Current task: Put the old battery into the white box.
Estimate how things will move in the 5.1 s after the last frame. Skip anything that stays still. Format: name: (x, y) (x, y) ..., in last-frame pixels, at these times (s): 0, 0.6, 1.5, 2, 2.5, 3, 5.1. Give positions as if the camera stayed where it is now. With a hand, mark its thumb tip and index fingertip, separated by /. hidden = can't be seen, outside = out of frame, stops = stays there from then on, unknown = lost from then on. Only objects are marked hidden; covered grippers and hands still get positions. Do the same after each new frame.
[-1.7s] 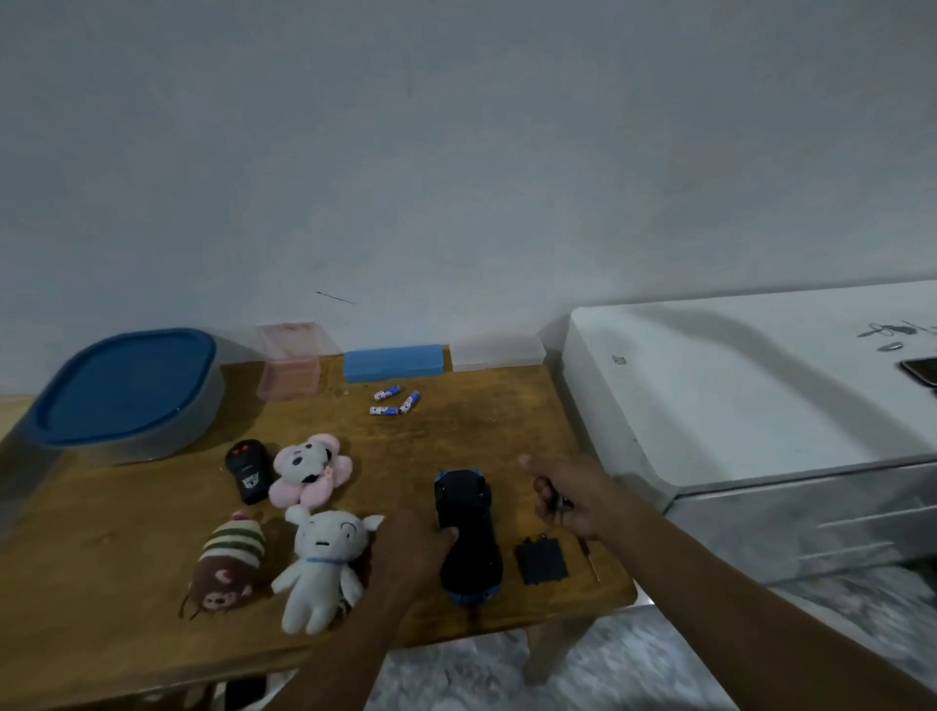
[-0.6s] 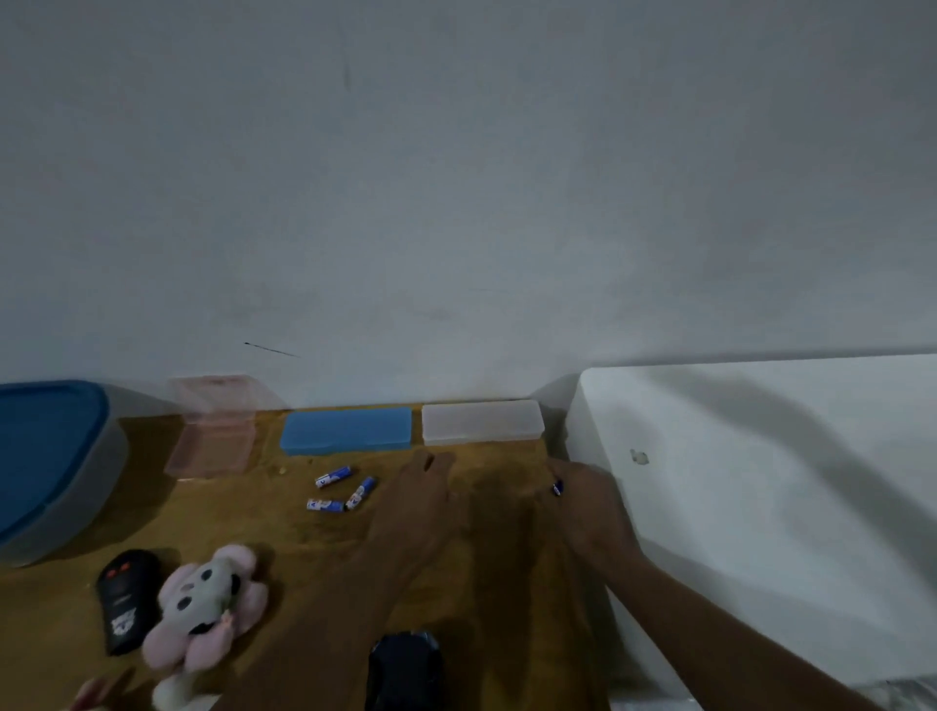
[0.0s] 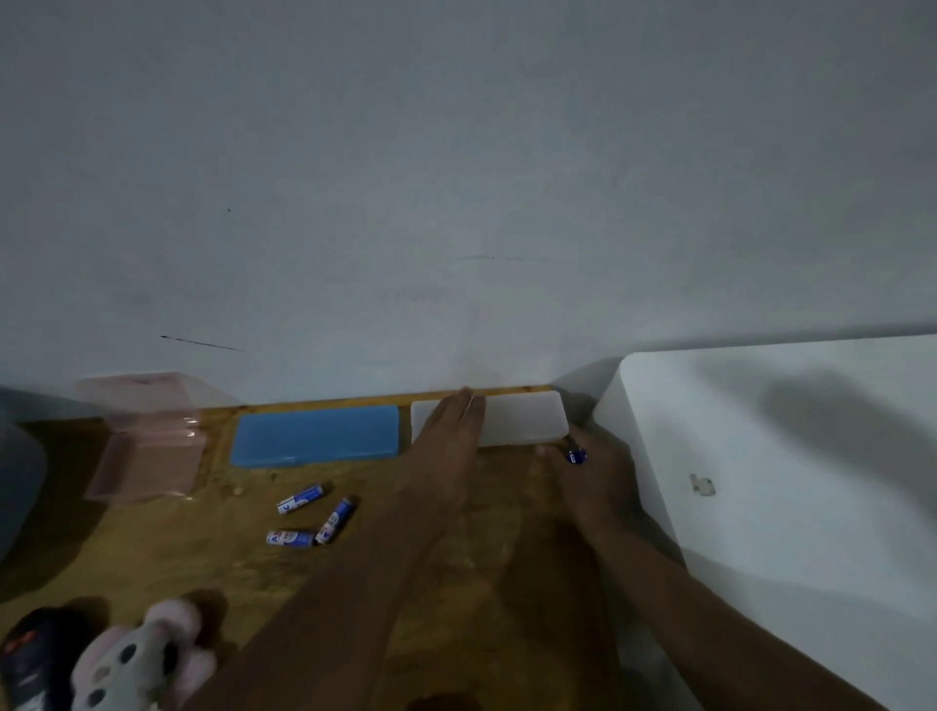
left hand: (471, 444)/(478, 385) (475, 431)/(489, 389) (476, 432)/(492, 399) (469, 435)/(500, 402) (495, 411)/(490, 390) (480, 387)/(492, 381) (434, 447)/(439, 433)

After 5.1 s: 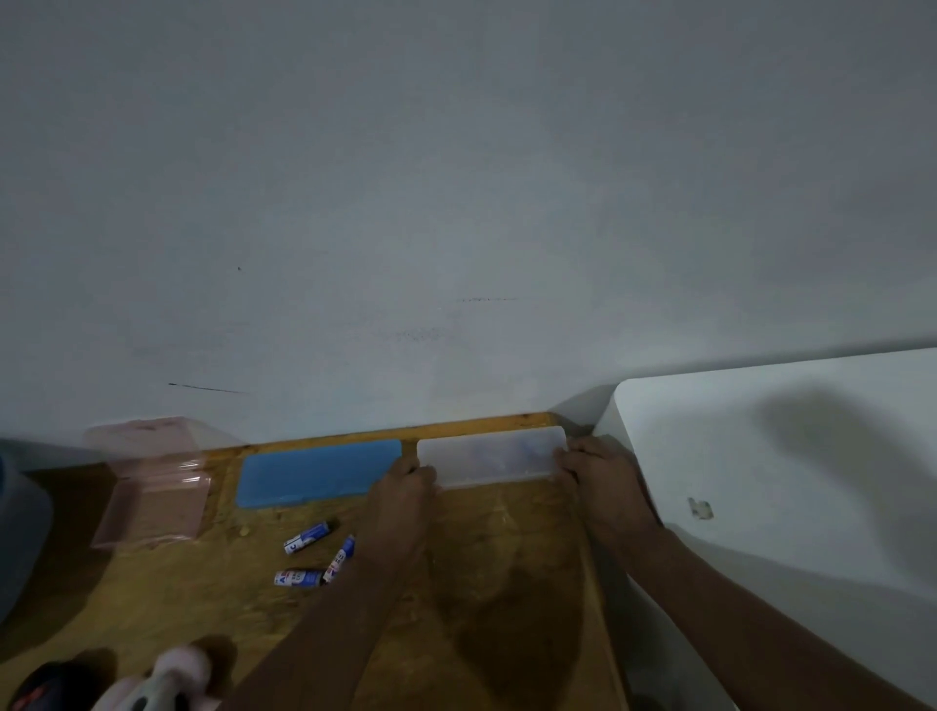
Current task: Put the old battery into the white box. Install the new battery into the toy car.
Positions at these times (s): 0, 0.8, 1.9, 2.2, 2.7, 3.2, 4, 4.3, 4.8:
black and blue toy car: hidden hidden outside outside outside outside outside (205, 638) (170, 558)
left hand: (438, 482)/(442, 468) (431, 501)/(436, 453) outside outside outside outside outside/(189, 654) (205, 710)/(164, 575) (171, 620)/(151, 502)
right hand: (545, 467)/(552, 461) (545, 475)/(556, 463) outside outside outside outside (260, 698)/(252, 679) (261, 599)/(257, 601) (279, 581)/(319, 536)

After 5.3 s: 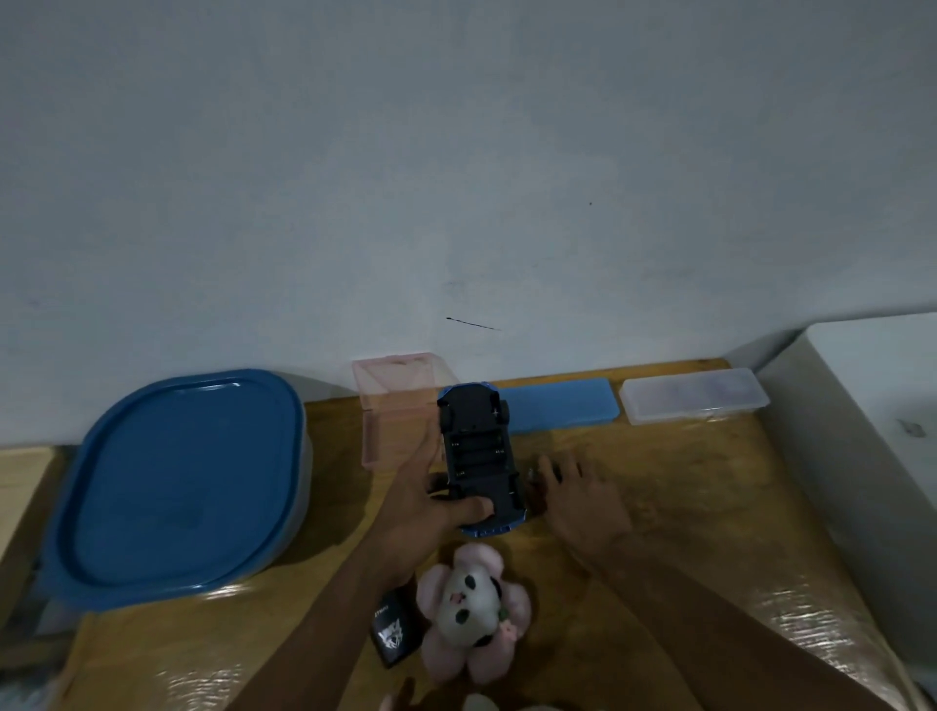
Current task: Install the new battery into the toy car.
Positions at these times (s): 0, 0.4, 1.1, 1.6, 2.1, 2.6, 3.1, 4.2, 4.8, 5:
black and blue toy car: (480, 459) (484, 471) (648, 552) (667, 559) (643, 560) (650, 555) (647, 568) (656, 550) (641, 531) (640, 516)
blue and white battery: hidden hidden (747, 526) (723, 529) (657, 527) (641, 532) (644, 543) hidden (631, 504) (631, 491)
blue and white battery: hidden hidden (779, 568) (790, 579) hidden hidden hidden hidden (623, 511) (637, 512)
blue and white battery: hidden (556, 455) (758, 504) (772, 499) (725, 512) (701, 520) (722, 510) hidden hidden hidden
left hand: (488, 511)/(454, 410) (495, 523)/(455, 418) (683, 610)/(590, 486) (702, 620)/(615, 483) (667, 611)/(593, 487) (668, 618)/(601, 478) (684, 649)/(597, 489) (676, 613)/(613, 473) (671, 595)/(605, 470) (667, 581)/(597, 459)
right hand: (542, 480)/(541, 452) (550, 463)/(554, 452) (723, 504)/(714, 515) (732, 483)/(712, 494) (672, 500)/(685, 507) (655, 508)/(664, 519) (674, 498)/(685, 523) (651, 533)/(613, 504) (650, 552)/(637, 510) (653, 546)/(643, 485)

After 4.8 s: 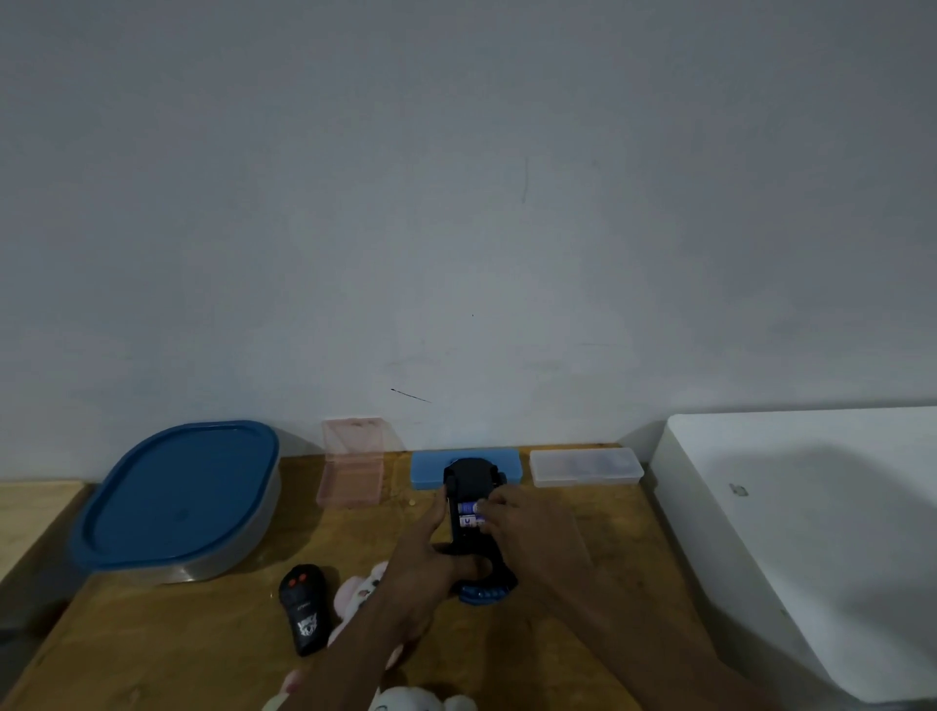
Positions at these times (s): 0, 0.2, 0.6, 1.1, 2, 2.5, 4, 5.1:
black and blue toy car: (476, 529) (478, 520) (484, 525) (485, 516) (480, 514) (478, 509) (485, 527) outside
blue and white battery: (468, 507) (471, 500) (479, 503) (481, 496) (477, 494) (476, 489) (483, 505) (607, 701)
blue and white battery: (471, 520) (472, 513) (480, 516) (484, 509) (478, 507) (477, 500) (482, 518) outside
blue and white battery: hidden hidden hidden (556, 513) (518, 499) (513, 488) (484, 532) outside
left hand: (488, 571)/(460, 489) (489, 565)/(456, 482) (494, 566)/(459, 479) (500, 561)/(448, 477) (490, 555)/(455, 473) (489, 551)/(446, 469) (488, 571)/(481, 481) outside/(573, 645)
right hand: (486, 551)/(482, 521) (480, 537)/(479, 495) (488, 503)/(492, 476) (544, 495)/(547, 486) (515, 482)/(511, 475) (525, 484)/(508, 478) (493, 528)/(507, 526) outside

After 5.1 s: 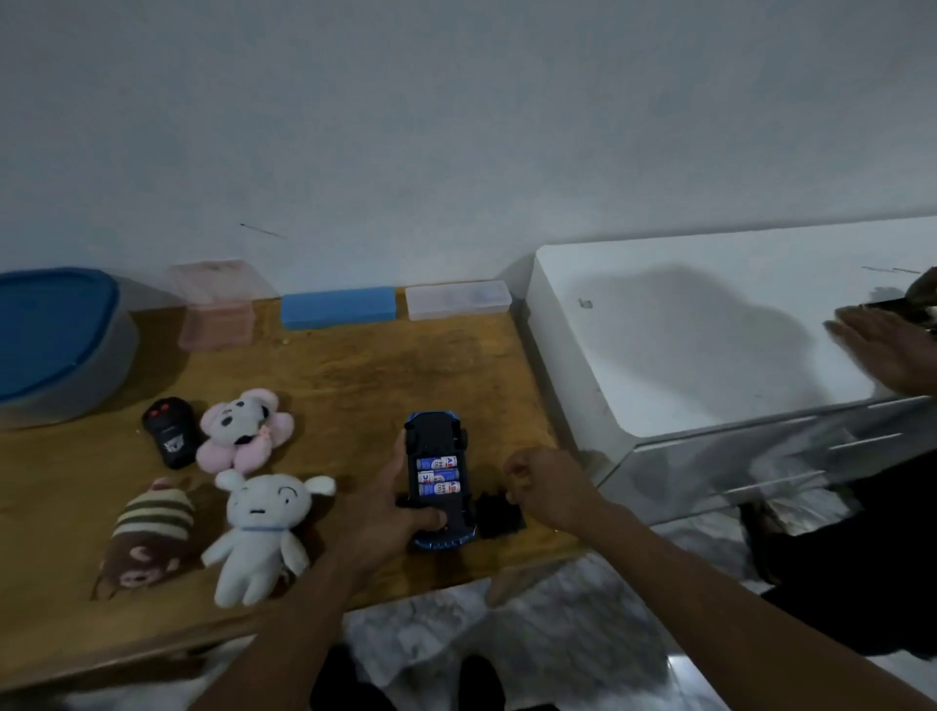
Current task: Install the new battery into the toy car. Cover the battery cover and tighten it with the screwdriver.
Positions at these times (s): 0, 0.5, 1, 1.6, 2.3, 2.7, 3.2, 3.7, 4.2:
black and blue toy car: (438, 479) (441, 509) (425, 491) (400, 445) (399, 450) (409, 449) (408, 445) (457, 468) (473, 487)
black battery cover: (498, 513) (499, 512) (501, 485) (403, 432) (399, 445) (405, 447) (406, 443) (457, 465) (473, 484)
small screwdriver: hidden hidden (540, 515) (540, 515) (540, 515) (540, 515) (540, 515) (540, 515) (540, 479)
blue and white battery: (436, 462) (438, 493) (426, 475) hidden hidden hidden hidden hidden hidden
blue and white battery: (438, 475) (441, 506) (425, 488) hidden hidden hidden hidden hidden hidden
blue and white battery: (439, 488) (443, 520) (425, 501) (399, 459) hidden hidden hidden hidden hidden
left hand: (446, 527)/(414, 428) (453, 557)/(416, 456) (430, 540)/(411, 437) (403, 491)/(383, 390) (404, 493)/(384, 396) (398, 454)/(378, 392) (396, 452)/(380, 390) (449, 472)/(431, 414) (465, 496)/(445, 439)
right hand: (514, 493)/(515, 479) (507, 530)/(505, 496) (524, 482)/(523, 475) (434, 423)/(432, 415) (423, 427)/(421, 420) (427, 429)/(428, 414) (427, 432)/(442, 406) (530, 442)/(527, 437) (553, 487)/(546, 483)

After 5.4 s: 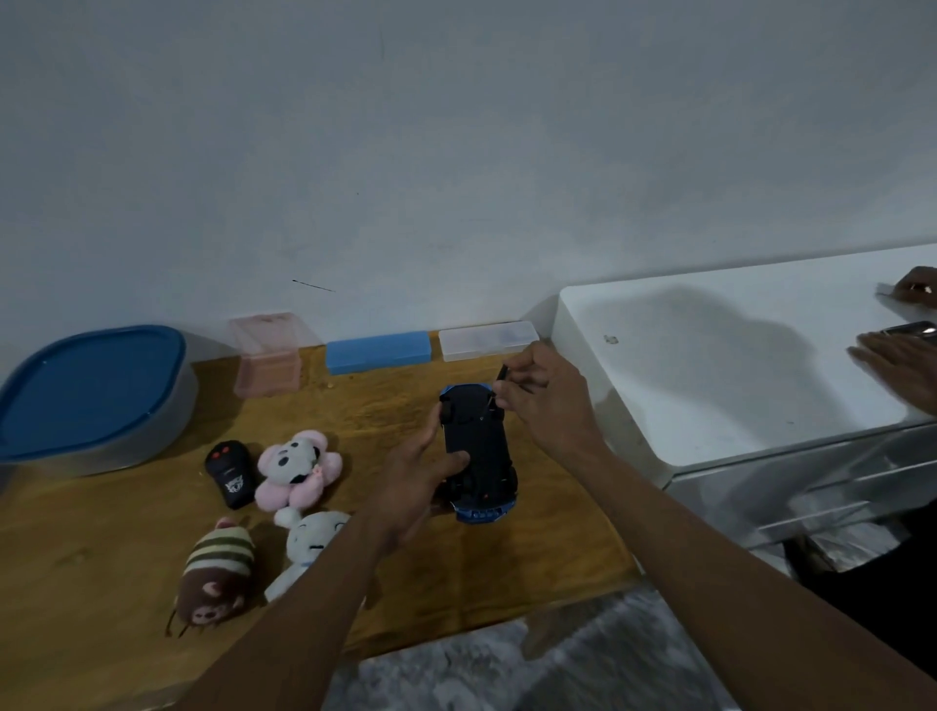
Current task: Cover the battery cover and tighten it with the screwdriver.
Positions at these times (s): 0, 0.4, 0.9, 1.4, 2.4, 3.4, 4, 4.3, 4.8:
small screwdriver: (501, 380) (497, 382) (507, 388) (497, 390) (493, 388) (507, 387) (510, 389) (497, 397) (521, 382)
left hand: (468, 458)/(452, 401) (466, 459)/(448, 401) (467, 461)/(451, 402) (467, 460)/(451, 403) (470, 462)/(454, 403) (470, 467)/(452, 412) (471, 471)/(453, 415) (472, 471)/(451, 415) (465, 475)/(436, 435)
right hand: (497, 383)/(507, 375) (492, 386)/(502, 380) (491, 385)/(498, 386) (487, 385)/(484, 374) (487, 383)/(480, 367) (479, 384)/(483, 374) (484, 383)/(487, 372) (477, 391)/(475, 358) (497, 380)/(503, 349)

